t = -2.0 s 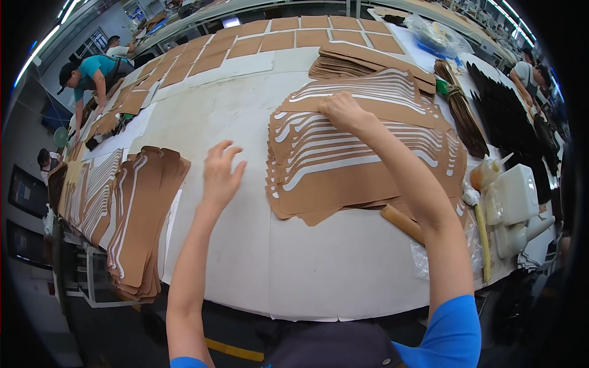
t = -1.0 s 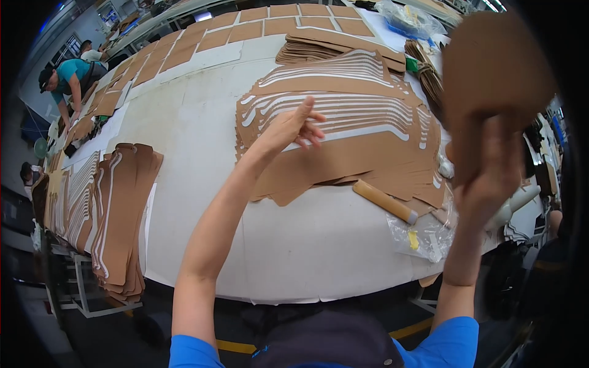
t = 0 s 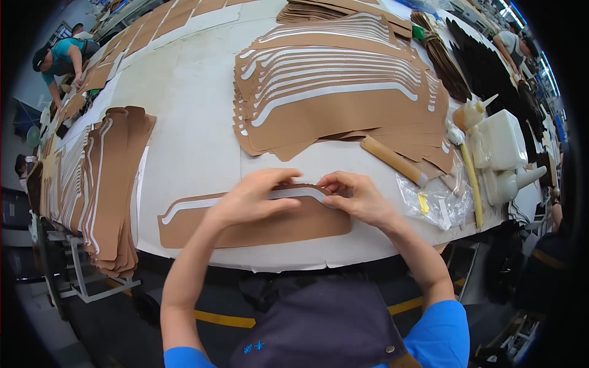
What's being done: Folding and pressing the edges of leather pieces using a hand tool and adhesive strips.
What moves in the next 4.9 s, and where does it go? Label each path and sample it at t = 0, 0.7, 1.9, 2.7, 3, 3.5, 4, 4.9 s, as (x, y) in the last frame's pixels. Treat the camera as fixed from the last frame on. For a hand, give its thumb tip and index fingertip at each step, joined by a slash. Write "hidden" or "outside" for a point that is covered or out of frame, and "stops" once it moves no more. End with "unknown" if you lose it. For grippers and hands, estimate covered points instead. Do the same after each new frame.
left hand: (295, 202)/(297, 178) (323, 197)/(326, 195) (315, 221)/(321, 207) (288, 231)/(291, 219) (221, 230)/(216, 223) (211, 227)/(202, 221) (212, 226)/(199, 217) (207, 223)/(195, 208)
right hand: (328, 201)/(322, 187) (339, 204)/(337, 201) (342, 209)/(332, 196) (368, 211)/(352, 199) (354, 200)/(352, 197) (209, 201)/(217, 187) (211, 202)/(210, 198) (218, 202)/(206, 209)

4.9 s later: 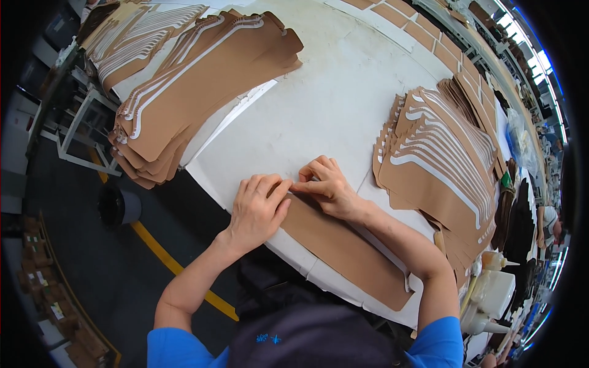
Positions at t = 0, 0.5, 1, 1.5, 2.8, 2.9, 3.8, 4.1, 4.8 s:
brown leather piece with white tape strip: (339, 245) (337, 243) (336, 240) (319, 235) (317, 238) stops
flat tan folding tool with gray taped end: (440, 245) (440, 245) (440, 245) (433, 260) (411, 276) (411, 274) (412, 256) (409, 249) (401, 231)
left hand: (285, 202)/(289, 181) (283, 205)/(289, 186) (268, 185)/(274, 174) (292, 174)/(294, 167) (356, 282)/(370, 269) (356, 282)/(370, 269) (354, 285)/(368, 268) (353, 285)/(365, 267) (347, 276)/(353, 256)
right hand: (308, 191)/(292, 188) (318, 195)/(298, 191) (385, 218)/(382, 194) (430, 271)/(436, 254) (391, 291)/(389, 274) (391, 289)/(389, 272) (391, 278)/(389, 266) (389, 273)/(386, 263) (384, 261)/(378, 253)

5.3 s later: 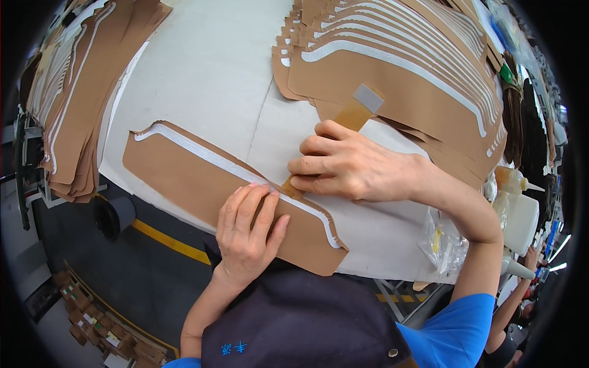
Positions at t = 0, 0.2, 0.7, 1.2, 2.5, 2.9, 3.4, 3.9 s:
brown leather piece with white tape strip: (225, 191) (225, 192) (223, 195) (224, 192) (231, 214) (230, 214) (239, 212) (250, 218)
flat tan folding tool with gray taped end: (335, 140) (316, 131) (258, 106) (203, 88) (180, 93) (170, 93) (179, 76) (445, 189)
left hand: (280, 218)/(277, 196) (269, 211)/(265, 189) (241, 195)/(231, 172) (204, 164)/(180, 141) (209, 188)/(188, 164) (206, 190)/(187, 167) (200, 185)/(183, 166) (206, 183)/(198, 151)
right hand: (320, 189)/(301, 183) (308, 181)/(288, 177) (272, 154)/(244, 155) (240, 126)/(204, 129) (218, 132)/(193, 142) (205, 136)/(187, 143) (219, 112)/(186, 113) (432, 185)/(438, 168)

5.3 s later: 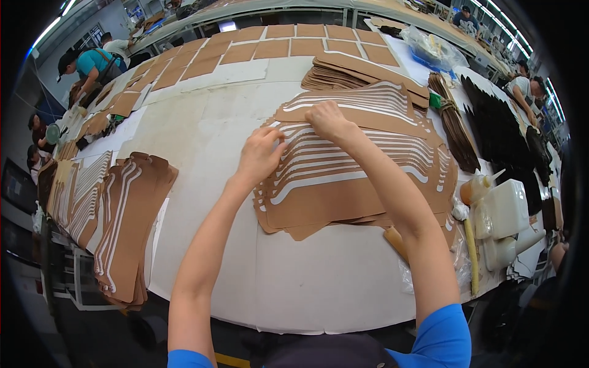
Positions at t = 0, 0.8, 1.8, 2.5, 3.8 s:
brown leather piece with white tape strip: (359, 119) hidden (271, 281) (271, 291) (269, 285)
left hand: (283, 145)/(280, 138) (308, 128)/(302, 120) (213, 269)/(218, 253) (328, 275)/(330, 271) (314, 287)/(325, 278)

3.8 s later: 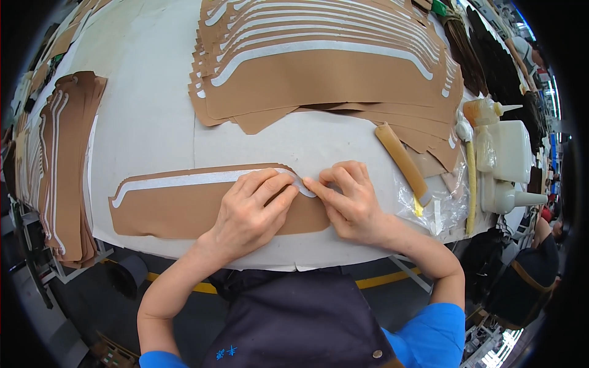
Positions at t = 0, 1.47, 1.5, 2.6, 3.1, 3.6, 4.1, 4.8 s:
brown leather piece with white tape strip: (216, 204) (237, 222) (235, 222) (225, 223) (220, 222) (225, 222) (238, 214) (203, 213)
flat tan folding tool with gray taped end: (403, 164) (403, 164) (403, 164) hidden hidden hidden hidden (348, 194)
left hand: (279, 203)/(293, 190) (169, 205)/(153, 197) (169, 205)/(154, 198) (164, 209)/(152, 197) (163, 211)/(154, 192) (161, 214)/(154, 194) (147, 199)/(147, 193) (284, 220)/(281, 202)
right hand: (329, 202)/(311, 180) (173, 173)/(178, 163) (172, 175)/(179, 165) (183, 182)/(163, 189) (183, 181)/(168, 181) (193, 185)/(164, 193) (361, 142)/(355, 118) (342, 206)/(320, 188)

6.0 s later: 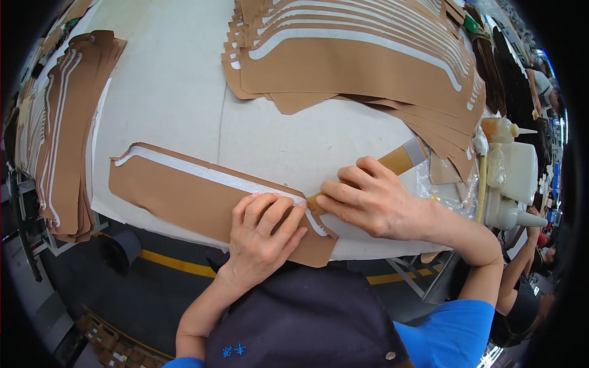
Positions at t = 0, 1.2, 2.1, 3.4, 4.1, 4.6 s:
brown leather piece with white tape strip: (216, 201) (216, 200) (202, 201) (190, 200) (206, 223) hidden
flat tan folding tool with gray taped end: (368, 177) (344, 149) (290, 129) (168, 96) (188, 119) (169, 112)
left hand: (298, 229)/(303, 207) (294, 229)/(280, 201) (255, 216)/(243, 194) (185, 179)/(151, 162) (211, 209)/(177, 187) unknown
right hand: (345, 214)/(328, 197) (329, 199)/(317, 190) (286, 181)/(270, 177) (185, 128)/(157, 142) (203, 155)/(175, 165) (189, 152)/(170, 165)

